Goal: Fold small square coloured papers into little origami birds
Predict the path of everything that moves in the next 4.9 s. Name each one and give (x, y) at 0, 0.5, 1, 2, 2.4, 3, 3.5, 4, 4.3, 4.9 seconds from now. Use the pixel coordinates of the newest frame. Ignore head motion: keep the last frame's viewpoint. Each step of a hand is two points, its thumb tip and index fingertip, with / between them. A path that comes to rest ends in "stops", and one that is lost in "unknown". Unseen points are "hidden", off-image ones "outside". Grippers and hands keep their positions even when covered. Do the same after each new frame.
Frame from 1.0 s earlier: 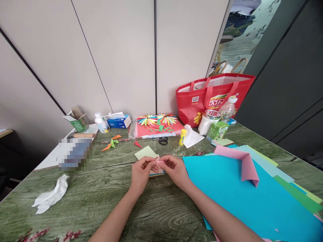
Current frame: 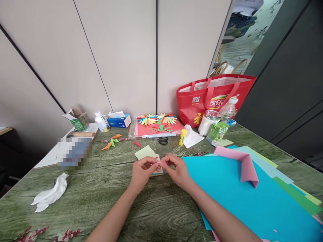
small pink origami piece: (160, 163) (160, 161) (160, 162) (159, 163) (159, 162) (161, 163) (156, 163) (121, 147) stops
left hand: (159, 164)/(158, 164) (157, 159)/(158, 160) (159, 162)/(159, 163) (158, 162)/(159, 165) (158, 161)/(161, 164) (163, 165)/(163, 171) (160, 164)/(158, 170) (137, 158)/(137, 147) (139, 165)/(147, 157) (148, 159)/(149, 161)
right hand: (160, 164)/(160, 166) (160, 163)/(160, 160) (159, 166)/(158, 162) (160, 164)/(161, 167) (162, 159)/(163, 163) (160, 162)/(160, 165) (160, 161)/(159, 157) (160, 161)/(159, 160) (160, 161)/(159, 162) (157, 168)/(158, 170)

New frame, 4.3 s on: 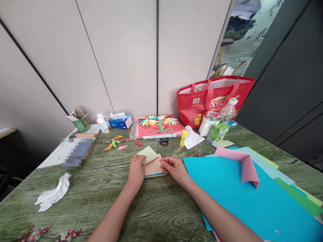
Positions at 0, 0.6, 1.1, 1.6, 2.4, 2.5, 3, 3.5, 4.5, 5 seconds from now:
light green paper square: (148, 155) (151, 155) (159, 149) (162, 153) (162, 160) stops
left hand: (140, 166)/(148, 158) (149, 159)/(150, 162) (152, 163)/(155, 161) (154, 161)/(151, 150) (158, 162)/(156, 156) (157, 161)/(156, 156) stops
right hand: (161, 162)/(160, 163) (158, 168)/(159, 171) (163, 163)/(168, 149) (163, 162)/(164, 157) (163, 161)/(167, 156) (163, 162)/(168, 157) (163, 161)/(164, 156) (163, 161)/(165, 156) (166, 158)/(167, 155) (166, 158)/(166, 156)

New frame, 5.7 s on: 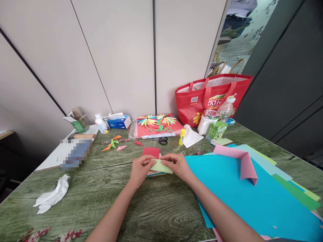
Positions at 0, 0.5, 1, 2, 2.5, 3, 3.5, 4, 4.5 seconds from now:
light green paper square: (160, 167) (161, 165) (159, 166) (161, 167) (163, 167) (163, 160) (161, 160) stops
left hand: (157, 162)/(156, 160) (159, 163)/(157, 156) (162, 167)/(161, 165) (162, 170)/(161, 165) (163, 170)/(163, 157) (161, 165)/(161, 157) (159, 164)/(159, 155) stops
right hand: (161, 162)/(160, 160) (161, 161)/(162, 162) (161, 161)/(161, 162) (161, 162)/(161, 163) (162, 163)/(162, 164) (160, 167)/(165, 146) (160, 166)/(163, 151) stops

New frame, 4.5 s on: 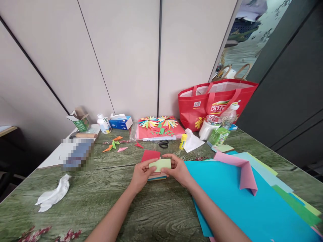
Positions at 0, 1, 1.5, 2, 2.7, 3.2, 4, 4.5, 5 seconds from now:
light green paper square: (160, 165) (152, 158) (158, 165) (158, 164) (152, 160) (149, 159) (151, 166) (156, 160) (155, 165)
left hand: (158, 168)/(158, 160) (150, 161)/(149, 159) (155, 170)/(155, 164) (142, 158)/(142, 157) (151, 158)/(147, 152) (149, 160)/(148, 154) (144, 158)/(145, 156) (150, 165)/(151, 155) (151, 162)/(150, 157)
right hand: (162, 170)/(163, 158) (167, 160)/(167, 153) (159, 168)/(159, 161) (161, 165)/(161, 159) (153, 169)/(151, 157) (157, 165)/(154, 159) (161, 167)/(153, 165) (160, 162)/(160, 167) (159, 164)/(160, 160)

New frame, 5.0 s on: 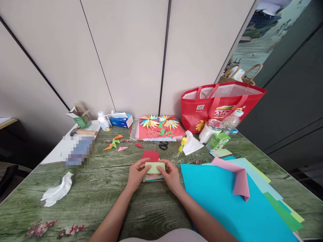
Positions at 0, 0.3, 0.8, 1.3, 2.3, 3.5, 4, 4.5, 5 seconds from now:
left hand: (151, 166)/(150, 159) (151, 166)/(151, 162) (151, 166)/(150, 163) (151, 166)/(150, 164) (152, 166)/(150, 162) (151, 167)/(152, 167) (151, 165)/(150, 165) stops

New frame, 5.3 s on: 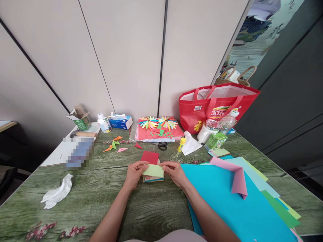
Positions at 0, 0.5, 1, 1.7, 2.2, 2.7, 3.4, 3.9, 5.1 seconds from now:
light green paper square: (154, 171) (154, 172) (157, 177) (155, 169) (155, 170) (156, 170) (154, 168) (154, 166) (152, 166)
left hand: (149, 166)/(150, 164) (150, 166)/(150, 162) (153, 170)/(153, 171) (156, 172)/(156, 167) (155, 170)/(154, 169) (150, 165)/(151, 169) (158, 171)/(160, 176) (160, 175)/(160, 173) (157, 171)/(157, 166)
right hand: (163, 167)/(160, 166) (161, 169)/(158, 167) (160, 172)/(158, 174) (159, 167)/(159, 171) (159, 168)/(159, 172) (159, 168)/(160, 172) (158, 167)/(158, 171) stops

